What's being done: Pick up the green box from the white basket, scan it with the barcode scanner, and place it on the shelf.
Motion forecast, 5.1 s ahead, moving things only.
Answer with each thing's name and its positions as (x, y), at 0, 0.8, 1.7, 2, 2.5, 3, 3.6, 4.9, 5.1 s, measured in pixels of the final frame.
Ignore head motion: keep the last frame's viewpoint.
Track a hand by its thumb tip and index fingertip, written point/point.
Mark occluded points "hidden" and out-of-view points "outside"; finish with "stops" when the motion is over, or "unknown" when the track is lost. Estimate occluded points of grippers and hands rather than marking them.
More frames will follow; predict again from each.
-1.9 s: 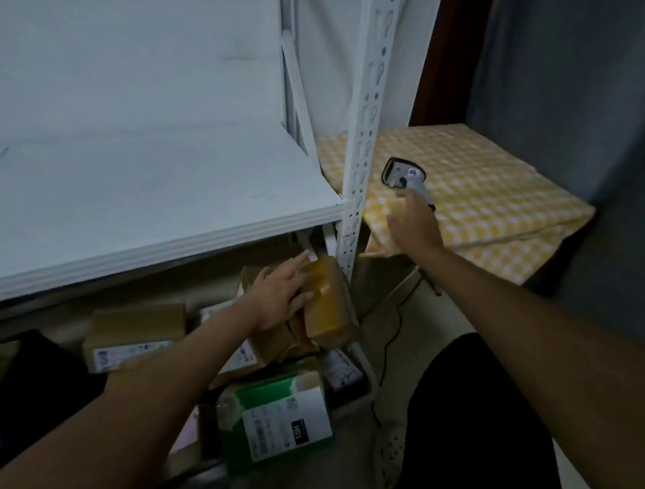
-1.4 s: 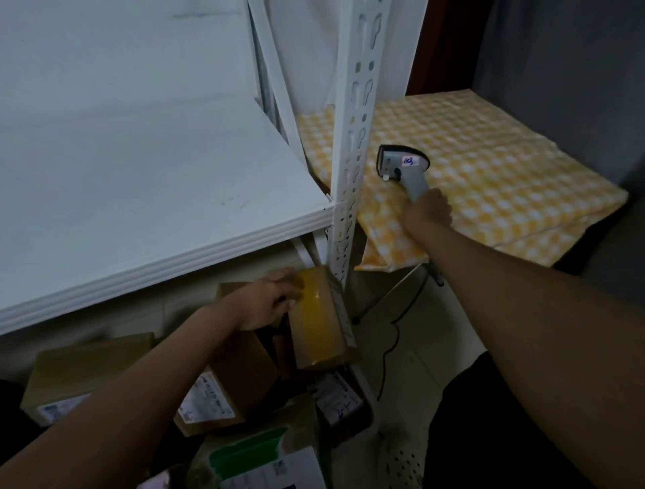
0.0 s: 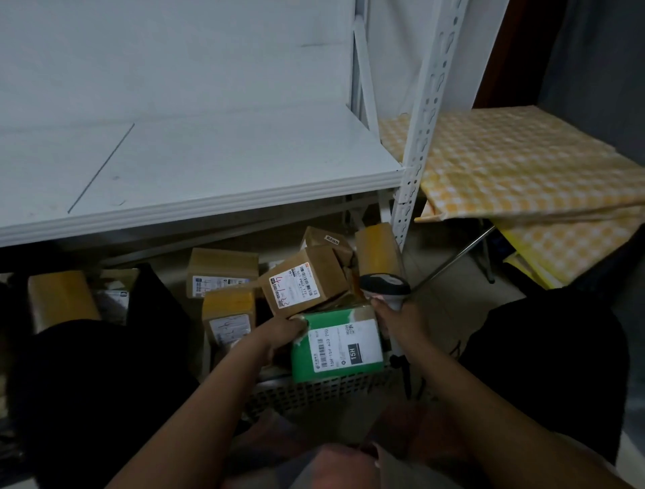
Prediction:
handheld barcode scanner: (386, 290) (422, 276) (393, 144) (395, 112) (390, 72) (376, 93) (382, 97) (380, 118) (373, 116)
green box with white label: (338, 344) (368, 300) (332, 126) (314, 125) (319, 133) (325, 136) (332, 136) (327, 112) (329, 101)
left hand: (301, 327)/(304, 335) (350, 295)/(340, 252) (332, 159)/(302, 121) (319, 157)/(280, 135) (320, 164)/(280, 144) (329, 168)/(293, 149) (337, 169)/(305, 152) (320, 129)/(316, 109) (317, 112)/(319, 99)
right hand: (370, 301)/(377, 312) (406, 282)/(412, 294) (374, 148)/(377, 156) (376, 122)/(377, 133) (371, 90)/(373, 104) (359, 108)/(359, 119) (365, 112)/(365, 122) (379, 129)/(391, 124) (370, 125)/(377, 127)

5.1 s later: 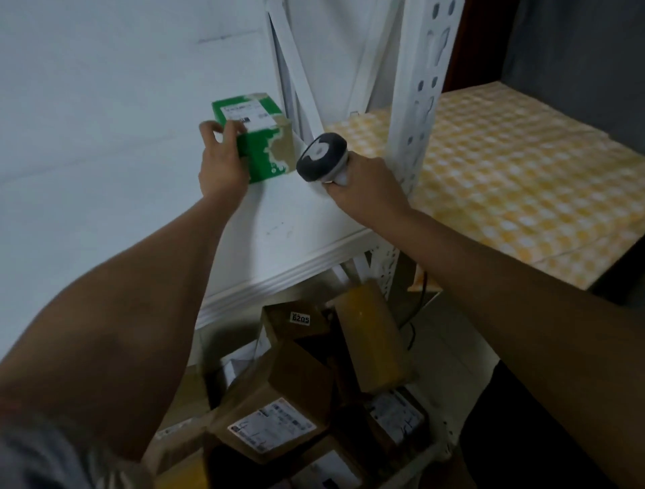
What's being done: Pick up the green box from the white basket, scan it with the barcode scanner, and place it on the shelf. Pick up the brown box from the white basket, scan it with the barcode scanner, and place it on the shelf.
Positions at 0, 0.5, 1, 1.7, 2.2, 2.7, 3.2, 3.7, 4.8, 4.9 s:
handheld barcode scanner: (326, 161) (319, 167) (314, 258) (337, 353) (347, 360) (375, 314) (437, 201) (419, 199) (413, 199) (411, 199)
green box with white label: (254, 137) (263, 118) stops
brown box marked 4-1-23: (274, 403) (274, 403) (274, 403) (282, 396) (295, 403) (307, 405) (282, 290) (285, 260) stops
left hand: (239, 153)/(239, 133) (257, 149)/(241, 105) (250, 274)/(262, 250) (239, 429)/(232, 383) (262, 465)/(249, 374) (277, 485)/(272, 407) (275, 361)/(267, 320) (298, 304)/(266, 279) (294, 287)/(284, 283) (294, 286)/(279, 280)
right hand: (324, 178)/(335, 174) (318, 181)/(327, 185) (306, 279)/(324, 273) (321, 374)/(330, 381) (332, 381)/(337, 388) (356, 333)/(360, 327) (408, 230)/(408, 252) (386, 225)/(391, 244) (380, 226)/(380, 238) (378, 227)/(379, 243)

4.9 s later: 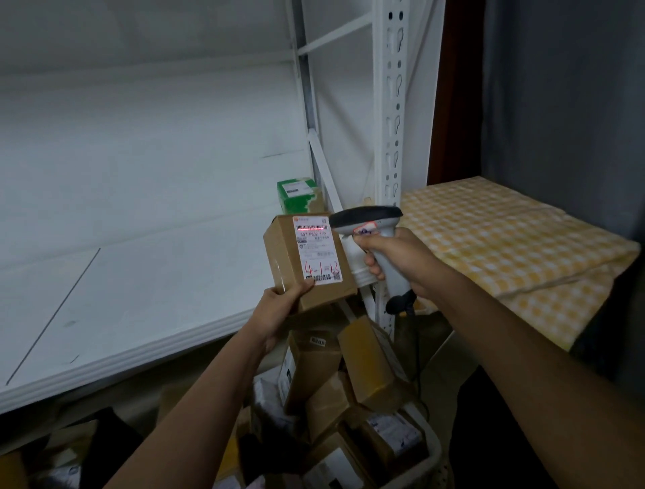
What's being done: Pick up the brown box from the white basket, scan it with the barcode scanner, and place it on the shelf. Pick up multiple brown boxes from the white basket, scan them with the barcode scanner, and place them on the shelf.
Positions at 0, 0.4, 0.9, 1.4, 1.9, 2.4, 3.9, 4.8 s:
handheld barcode scanner: (371, 225) (367, 218) (364, 208) (338, 198) (331, 208) (328, 221) (413, 300) (358, 253)
brown box marked 4-1-23: (309, 262) (278, 256) (265, 267) (255, 229) (270, 203) (273, 200) (265, 198) (265, 198)
long brown box with yellow tape: (375, 363) (375, 363) (375, 363) (375, 363) (375, 363) (375, 363) (379, 359) (302, 310)
left hand: (313, 280)/(305, 288) (270, 259)/(274, 280) (271, 273)/(263, 252) (249, 240)/(246, 227) (265, 202)/(254, 203) (272, 232)/(266, 211) (385, 349)/(354, 337) (275, 317)/(273, 313)
right hand: (356, 239)/(357, 248) (359, 232)/(365, 240) (375, 223)/(383, 206) (332, 208)/(341, 219) (324, 217)/(332, 224) (321, 229)/(330, 237) (402, 311)/(406, 324) (344, 268)/(349, 278)

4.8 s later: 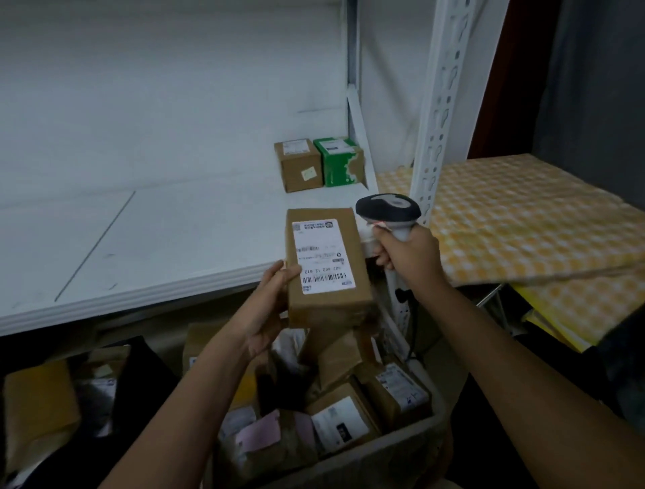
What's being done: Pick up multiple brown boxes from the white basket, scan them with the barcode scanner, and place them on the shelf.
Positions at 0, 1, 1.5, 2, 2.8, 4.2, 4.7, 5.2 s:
handheld barcode scanner: (391, 215) (356, 196) (364, 198) (369, 201) (369, 206) (379, 162) (377, 173) (342, 230)
long brown box with yellow tape: (328, 266) (296, 219) (298, 193) (300, 198) (298, 200) (334, 129) stops
left hand: (301, 269)/(298, 266) (294, 254)/(297, 253) (305, 224)/(287, 237) (305, 225)/(286, 234) (305, 223)/(285, 236) (330, 142)/(312, 124) (321, 152)/(321, 147) (289, 218)/(297, 213)
right hand: (375, 228)/(378, 239) (345, 213)/(349, 223) (351, 213)/(355, 224) (354, 217)/(360, 229) (354, 222)/(358, 232) (370, 170)/(377, 178) (370, 182)/(374, 189) (336, 244)/(343, 252)

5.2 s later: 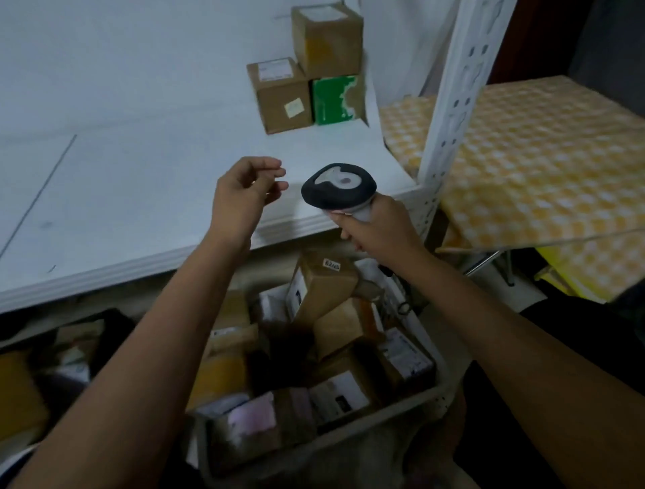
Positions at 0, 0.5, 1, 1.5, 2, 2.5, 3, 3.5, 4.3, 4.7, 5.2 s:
handheld barcode scanner: (341, 193) (278, 303) (301, 285) (355, 218) (362, 203) (354, 212) (357, 195) (357, 190) (306, 149) (304, 132) (307, 136)
small yellow-taped box marked 4-2-88: (219, 383) (221, 382) (225, 336) (265, 292) (260, 238) (252, 226) (247, 210) (246, 202) (215, 177) (220, 131) (234, 97)
left hand: (268, 176)/(279, 169) (227, 409)/(215, 348) (213, 333)/(199, 304) (229, 301)/(247, 296) (228, 258)/(243, 253) (232, 245)/(226, 235) (231, 229)/(221, 221) (230, 220)/(220, 217) (208, 203)/(197, 174) (210, 149)/(203, 130) (232, 128)/(216, 96)
right hand: (333, 211)/(343, 221) (275, 325)/(286, 314) (291, 307)/(303, 307) (339, 240)/(348, 264) (343, 225)/(351, 244) (340, 235)/(350, 248) (343, 220)/(354, 235) (342, 215)/(353, 230) (297, 166)/(306, 174) (293, 143)/(304, 157) (297, 148)/(306, 159)

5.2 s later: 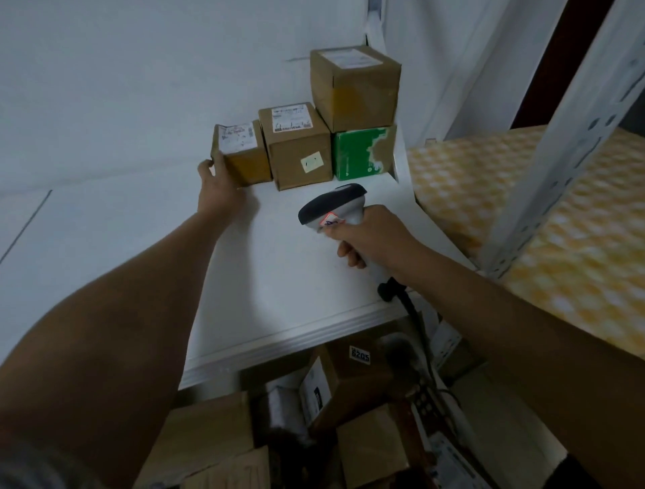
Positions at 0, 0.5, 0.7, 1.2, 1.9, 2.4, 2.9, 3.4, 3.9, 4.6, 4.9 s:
handheld barcode scanner: (337, 210) (331, 268) (332, 362) (353, 474) (434, 393) (483, 352) (458, 271) (409, 270) (414, 305) (459, 335) (456, 333)
brown box with pink patches: outside outside outside outside outside (280, 419) (281, 337) (279, 321) (273, 294) stops
left hand: (238, 187)/(219, 150) (259, 254)/(271, 236) (262, 408)/(277, 386) outside outside/(248, 466) (305, 469)/(237, 379) (262, 398)/(247, 326) (284, 335)/(301, 347) (296, 376)/(289, 337) (296, 392)/(266, 329) (298, 384)/(268, 324)
right hand: (324, 225)/(335, 238) (319, 289)/(335, 304) (320, 385)/(342, 407) outside (411, 412)/(419, 437) (450, 373)/(443, 389) (429, 294)/(423, 305) (390, 301)/(393, 316) (392, 342)/(403, 355) (430, 373)/(431, 385) (429, 372)/(431, 381)

